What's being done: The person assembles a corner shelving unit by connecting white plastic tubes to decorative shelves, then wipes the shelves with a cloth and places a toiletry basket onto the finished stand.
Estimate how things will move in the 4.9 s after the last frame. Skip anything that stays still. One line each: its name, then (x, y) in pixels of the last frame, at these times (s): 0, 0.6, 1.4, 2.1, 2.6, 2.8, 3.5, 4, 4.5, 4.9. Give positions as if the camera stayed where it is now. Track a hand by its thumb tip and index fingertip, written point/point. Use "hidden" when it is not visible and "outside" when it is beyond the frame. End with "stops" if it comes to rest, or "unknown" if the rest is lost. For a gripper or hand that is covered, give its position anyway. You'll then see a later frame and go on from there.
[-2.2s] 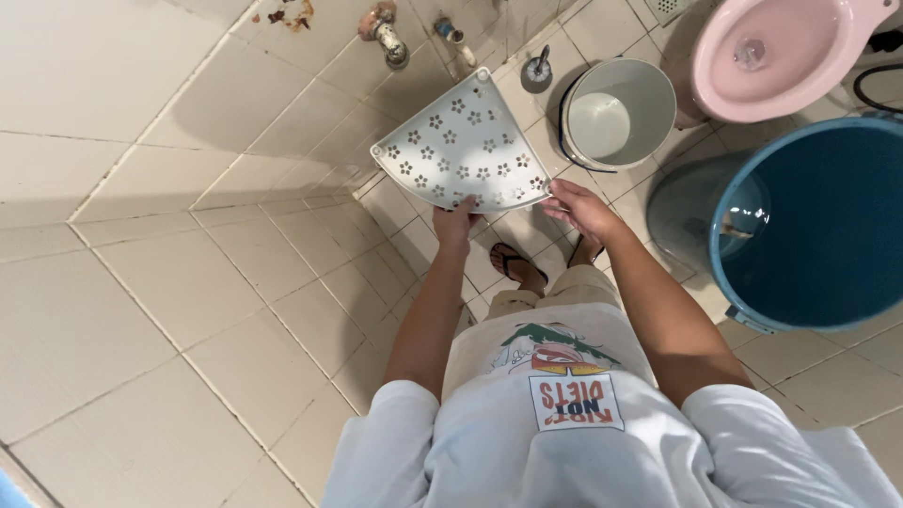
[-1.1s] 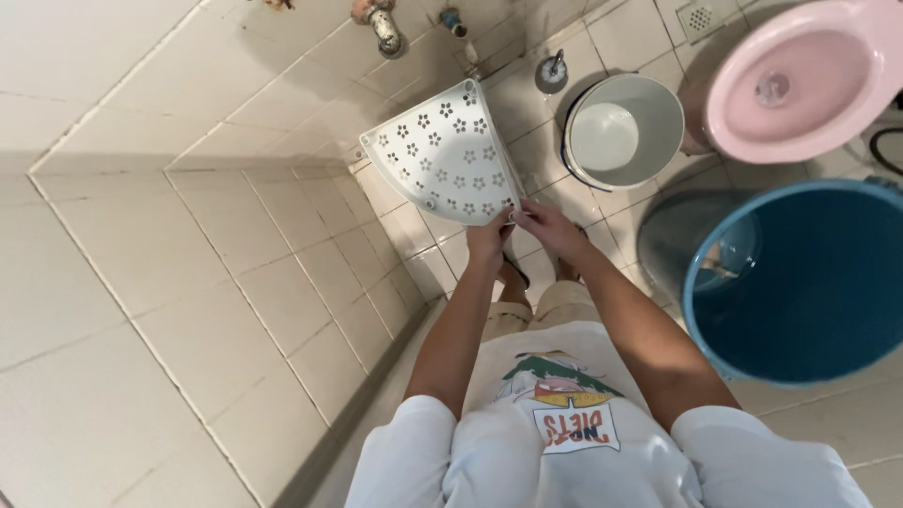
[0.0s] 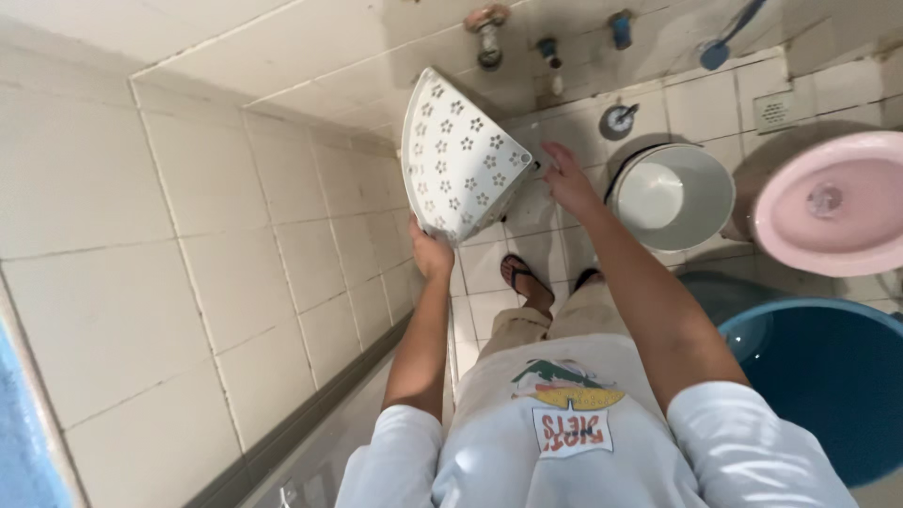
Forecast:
white plastic corner shelf rack: (459, 158) (439, 167) (445, 174) (450, 171) (445, 184) (430, 198) (422, 215) (429, 213) stops
left hand: (436, 234)/(413, 212) (487, 192)/(502, 189) (489, 206)/(498, 206) (493, 206)/(498, 210) (479, 223)/(484, 230) (420, 257)/(403, 271) (491, 232)/(502, 227) (499, 233)/(507, 230) (502, 253)/(503, 249) (501, 246)/(502, 244)
right hand: (550, 168)/(545, 146) (505, 177)/(496, 181) (510, 209)/(503, 206) (512, 211)/(498, 202) (510, 225)/(501, 207) (520, 180)/(519, 161) (511, 226)/(505, 226) (512, 227)/(501, 227) (527, 249)/(520, 248) (522, 242)/(512, 239)

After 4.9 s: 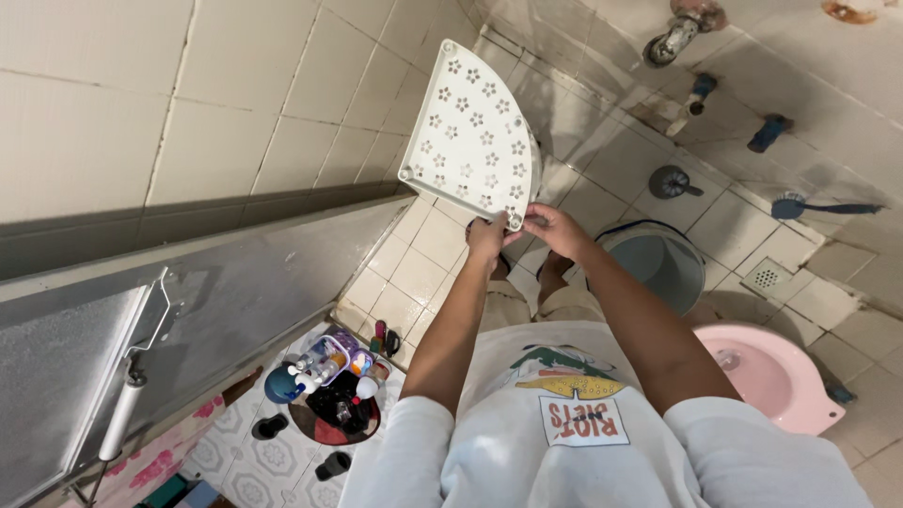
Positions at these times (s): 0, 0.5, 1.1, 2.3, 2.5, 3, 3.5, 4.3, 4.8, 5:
white plastic corner shelf rack: (470, 137) (468, 138) (479, 124) (525, 127) (514, 132) (484, 130) (480, 153) (469, 20) outside outside
left hand: (503, 213)/(505, 210) (501, 213)/(510, 212) (504, 216)/(518, 209) (551, 211)/(560, 206) (539, 215)/(545, 207) (500, 232)/(508, 222) (425, 232)/(412, 202) (368, 65)/(386, 67) (372, 40)/(388, 42) (372, 42)/(387, 41)
right hand: (523, 226)/(517, 215) (521, 225)/(510, 211) (518, 209)/(516, 207) (557, 194)/(550, 203) (543, 197)/(537, 208) (502, 216)/(507, 219) (513, 192)/(524, 182) (478, 54)/(480, 45) (462, 24)/(466, 14) (464, 23)/(471, 21)

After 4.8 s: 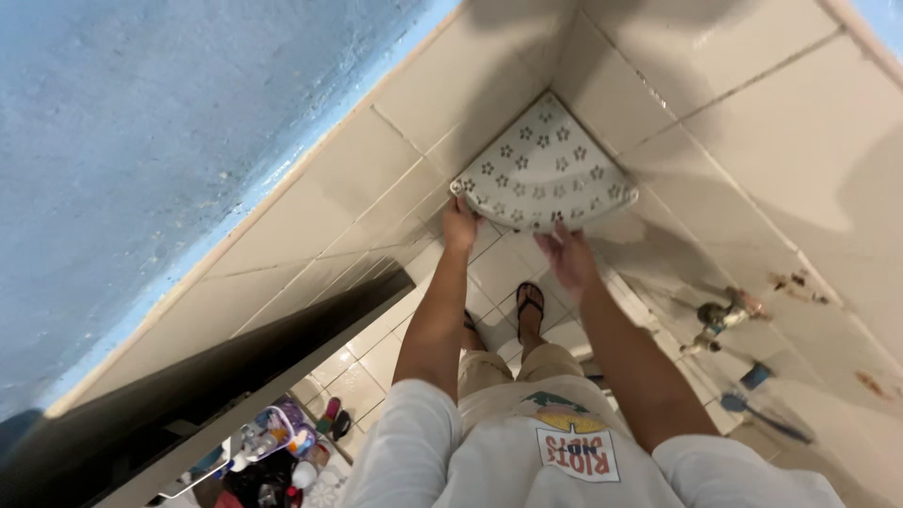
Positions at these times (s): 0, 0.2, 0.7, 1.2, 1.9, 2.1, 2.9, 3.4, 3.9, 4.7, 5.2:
purple toiletry basket with pump bottles: (261, 437) (261, 437) (261, 437) (261, 437) (261, 437) (261, 437) (261, 437) (261, 437) (399, 377) (416, 409) outside
purple soap dish with soaps: (302, 442) (302, 442) (302, 442) (302, 442) (302, 442) (302, 442) (302, 442) (411, 435) (405, 453) (483, 429) outside
white bottle with red cap: (303, 476) (303, 476) (303, 476) (303, 476) (303, 476) (303, 476) (395, 493) outside outside stops
bunch of pink sachets: hidden hidden hidden hidden hidden hidden (414, 413) (414, 413) (414, 411) (433, 444) outside
left hand: (463, 192)/(472, 193) (464, 195)/(472, 193) (487, 237)/(477, 228) (405, 386)/(396, 371) outside outside outside outside (392, 459)/(384, 460) (400, 492)/(398, 494) outside
right hand: (559, 224)/(559, 211) (561, 224)/(560, 216) (553, 238)/(547, 237) (435, 348)/(433, 331) outside outside (416, 460)/(420, 450) (415, 449)/(423, 444) (415, 463)/(421, 449) (493, 452)/(500, 438) outside

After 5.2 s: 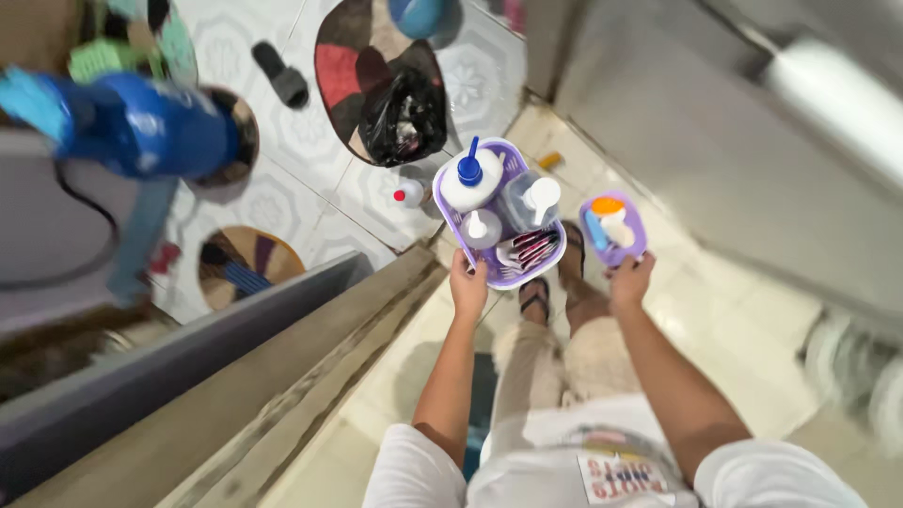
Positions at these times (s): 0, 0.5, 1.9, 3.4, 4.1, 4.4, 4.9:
purple toiletry basket with pump bottles: (499, 213) (474, 107) outside outside outside outside outside
purple soap dish with soaps: (612, 227) (589, 57) outside outside stops
bunch of pink sachets: (528, 251) (500, 148) (707, 12) (660, 30) (656, 23) (668, 25) outside
left hand: (483, 261)/(478, 256) (458, 147)/(455, 137) outside (634, 27)/(632, 24) (645, 25)/(642, 17) (632, 1)/(622, 4) outside
right hand: (629, 251)/(637, 244) (608, 77)/(617, 74) outside outside outside (675, 20)/(702, 17) outside

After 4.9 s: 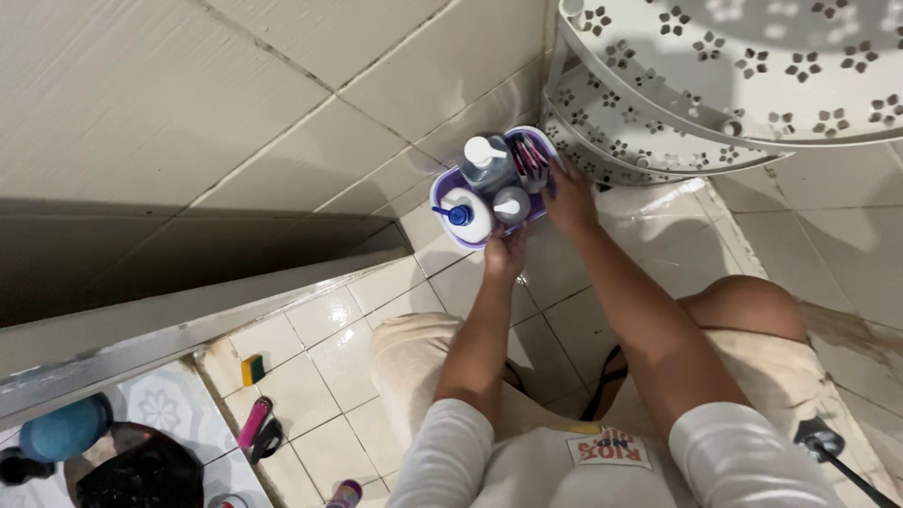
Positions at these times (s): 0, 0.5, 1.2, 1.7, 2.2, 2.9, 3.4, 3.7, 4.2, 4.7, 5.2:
bunch of pink sachets: (529, 159) (528, 162) (632, 132) (683, 40) stops
small white round jar: hidden hidden hidden hidden hidden hidden hidden hidden (553, 184) (569, 214) (590, 238)
left hand: (500, 218)/(506, 208) (533, 240)/(533, 236) (648, 164)/(608, 106) (644, 96)/(558, 46) (625, 152)/(615, 68) (553, 144)/(549, 114) (510, 226)/(509, 201) (511, 224)/(509, 193) (521, 203)/(525, 197) (533, 193)/(528, 180) (553, 203)/(554, 176)
right hand: (541, 187)/(549, 154) (542, 176)/(548, 170) (634, 228)/(671, 175) (707, 65)/(741, 18) (665, 149)/(697, 90) (609, 186)/(606, 167) (533, 193)/(529, 173) (530, 189)/(529, 175) (549, 206)/(565, 164) (560, 237)/(581, 195) (573, 262)/(606, 207)

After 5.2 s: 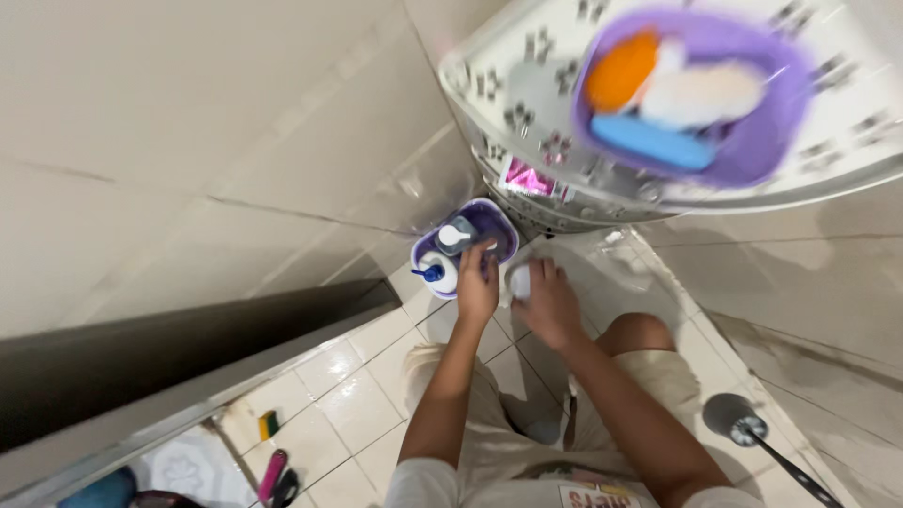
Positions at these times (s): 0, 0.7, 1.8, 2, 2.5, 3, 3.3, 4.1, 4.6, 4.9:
small white round jar: (522, 282) outside outside outside hidden hidden hidden hidden hidden hidden
left hand: (494, 259)/(492, 240) (590, 266)/(578, 220) (520, 224)/(507, 189) (351, 361)/(360, 360) outside outside outside outside outside outside
right hand: (515, 301)/(532, 258) outside (665, 97)/outside (317, 348)/(300, 281) outside outside outside outside outside outside

